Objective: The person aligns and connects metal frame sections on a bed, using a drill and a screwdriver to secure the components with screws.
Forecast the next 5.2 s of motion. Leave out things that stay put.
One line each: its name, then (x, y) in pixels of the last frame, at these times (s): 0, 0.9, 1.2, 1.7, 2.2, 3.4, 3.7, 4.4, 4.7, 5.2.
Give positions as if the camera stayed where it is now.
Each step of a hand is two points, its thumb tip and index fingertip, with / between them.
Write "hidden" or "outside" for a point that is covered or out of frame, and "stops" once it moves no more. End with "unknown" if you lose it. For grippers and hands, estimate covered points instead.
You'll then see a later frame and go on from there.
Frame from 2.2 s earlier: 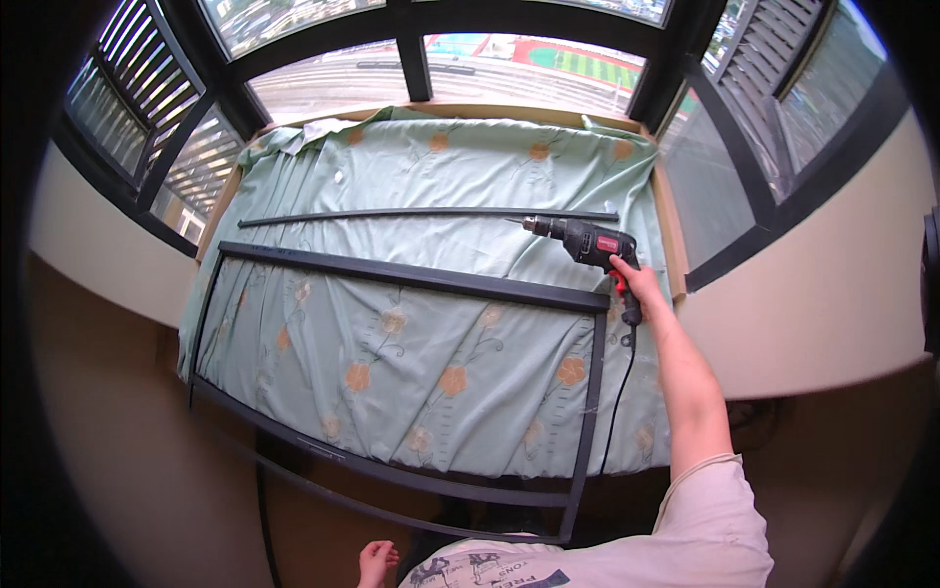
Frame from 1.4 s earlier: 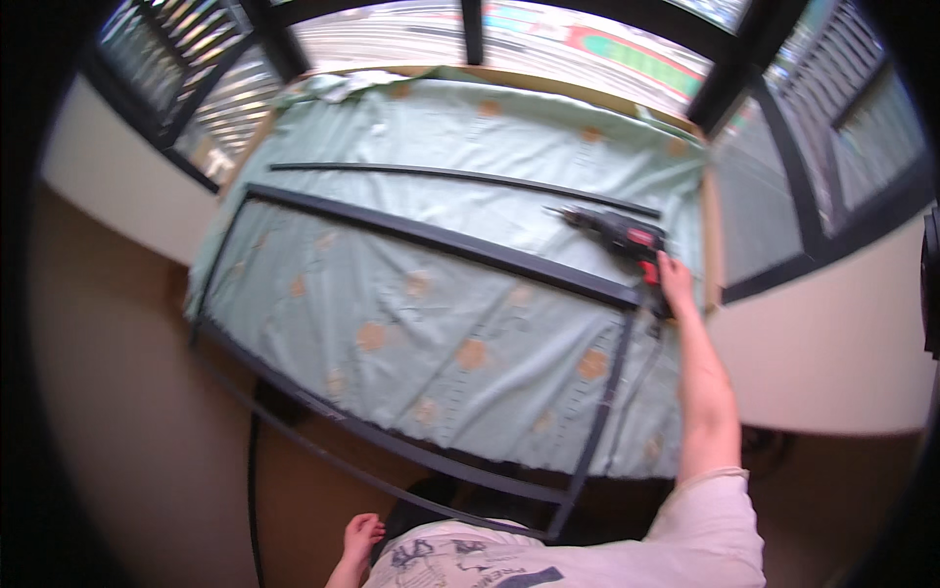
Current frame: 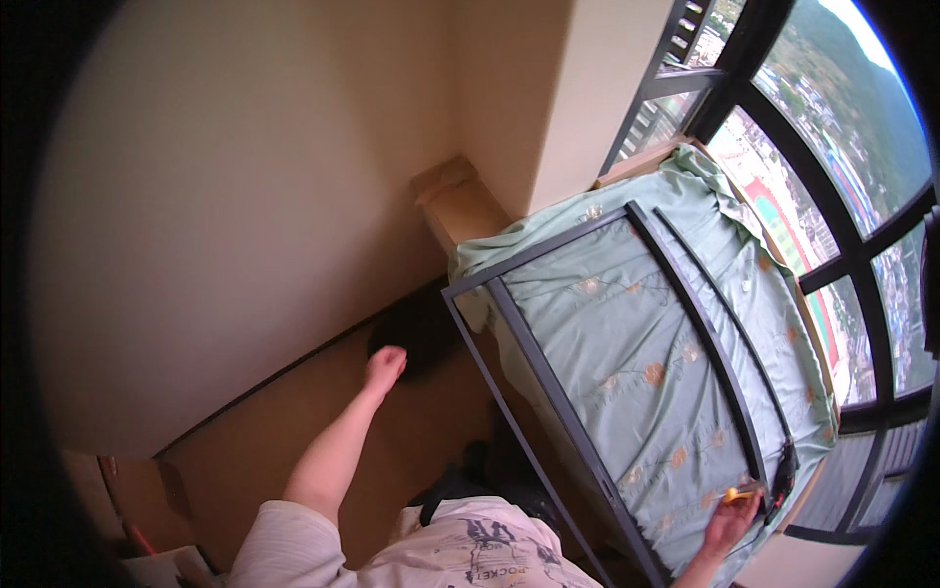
yellow and black screwdriver: (739, 494) (549, 310) (534, 295) (524, 287) (521, 272) (455, 238) (447, 233) (448, 251) stops
left hand: (402, 354)/(403, 358) (494, 229)/(493, 228) (498, 226)/(497, 227) (499, 219)/(497, 223) (462, 250)/(462, 248) (465, 295)/(469, 291) stops
right hand: (759, 496)/(756, 483) (567, 296)/(542, 303) (555, 280)/(529, 288) (542, 271)/(520, 278) (538, 257)/(517, 262) (455, 227)/(458, 219) (448, 217)/(449, 213) (447, 251)/(446, 236) stops

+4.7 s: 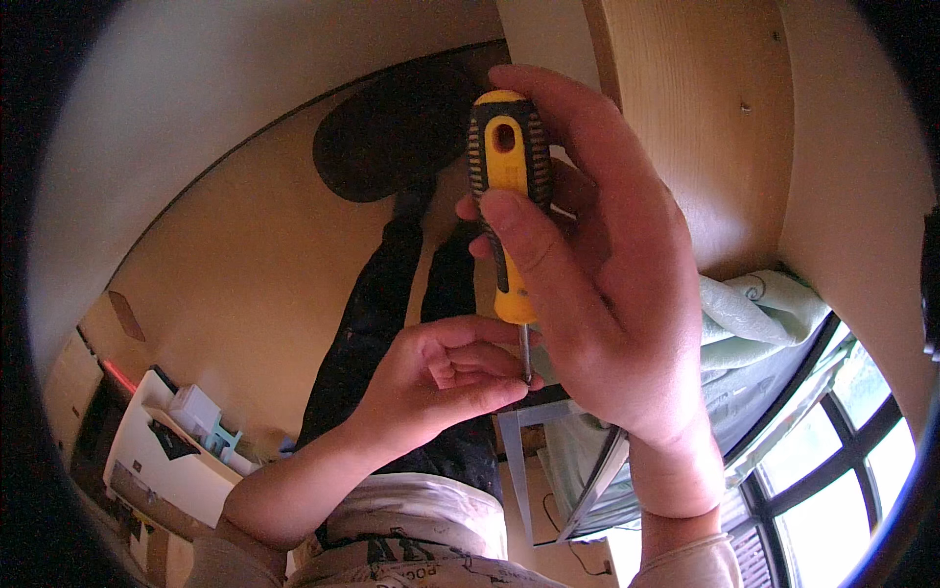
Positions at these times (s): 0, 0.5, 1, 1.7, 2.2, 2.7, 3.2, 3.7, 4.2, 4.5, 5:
yellow and black screwdriver: (511, 213) (520, 215) (532, 230) (525, 234) (536, 241) (548, 251) (580, 264) (595, 283) (600, 291) (603, 312) (615, 304)
small metal screw: (527, 381) (530, 386) (537, 398) (535, 400) (542, 405) (547, 406) (575, 434) (586, 445) (579, 450) (578, 466) (581, 458)
left hand: (515, 390)/(525, 343) (522, 392)/(529, 341) (525, 405)/(527, 359) (517, 403)/(527, 358) (525, 409)/(535, 366) (532, 408)/(546, 380) (522, 431)/(549, 381) (525, 434)/(549, 377) (566, 442)/(555, 414) (558, 439)/(543, 412) (560, 436)/(547, 395)
right hand: (507, 211)/(524, 107) (518, 209)/(535, 110) (534, 225)/(554, 100) (524, 229)/(544, 102) (539, 232)/(553, 111) (558, 233)/(574, 107) (597, 247)/(618, 123) (601, 254)/(624, 115) (647, 262)/(639, 113) (634, 308)/(656, 115) (614, 290)/(625, 131)

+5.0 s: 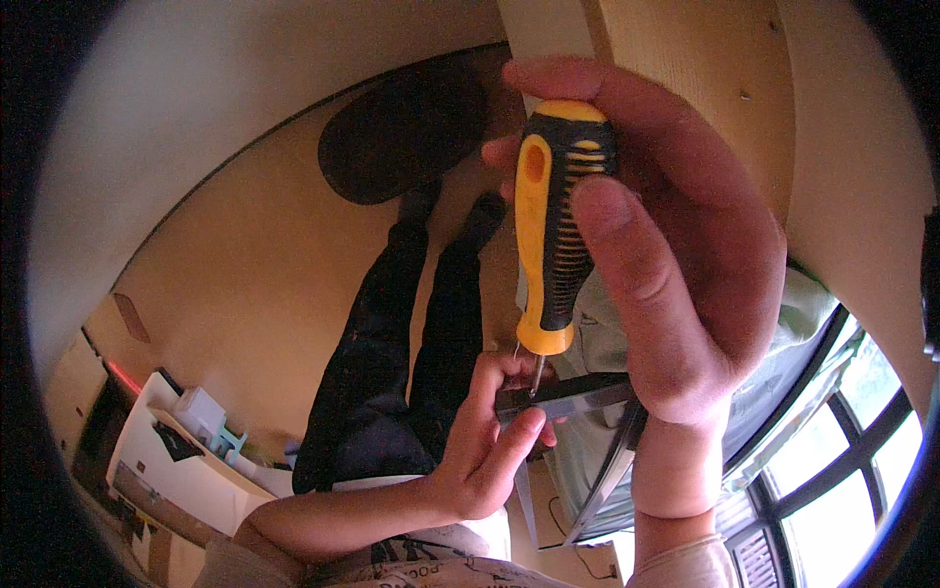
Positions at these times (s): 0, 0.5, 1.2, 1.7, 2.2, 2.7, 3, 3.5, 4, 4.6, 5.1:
yellow and black screwdriver: (557, 232) (554, 233) (534, 222) (534, 239) (562, 248) (502, 240) (536, 242) (519, 232) (501, 238) (481, 220) (461, 208)
small metal screw: (532, 394) (540, 395) (544, 396) (547, 400) (565, 405) (538, 394) hidden hidden hidden hidden hidden
left hand: (545, 414)/(533, 374) (562, 418)/(537, 369) (551, 410)/(536, 376) (543, 372)/(543, 357) (548, 377)/(538, 368) (510, 372)/(528, 363) (540, 376)/(533, 350) (526, 371)/(524, 348) (518, 363)/(514, 357) (507, 354)/(503, 338) (499, 353)/(493, 336)
right hand: (543, 208)/(559, 84) (492, 230)/(533, 69) (508, 197)/(519, 102) (540, 181)/(537, 101) (555, 227)/(595, 147) (478, 237)/(500, 174) (521, 232)/(540, 157) (493, 214)/(528, 129) (496, 205)/(494, 117) (489, 173)/(480, 90) (458, 165)/(475, 111)

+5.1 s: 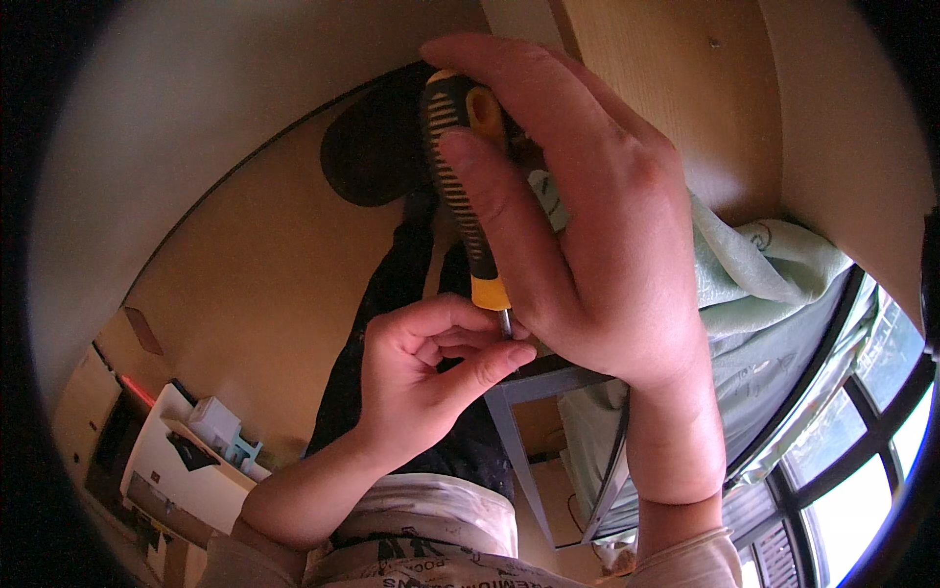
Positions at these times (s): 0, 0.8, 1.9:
left hand: (519, 354)/(511, 336) (506, 354)/(513, 337) (523, 396)/(509, 376)
right hand: (468, 151)/(484, 91) (459, 158)/(437, 79) (435, 159)/(423, 68)

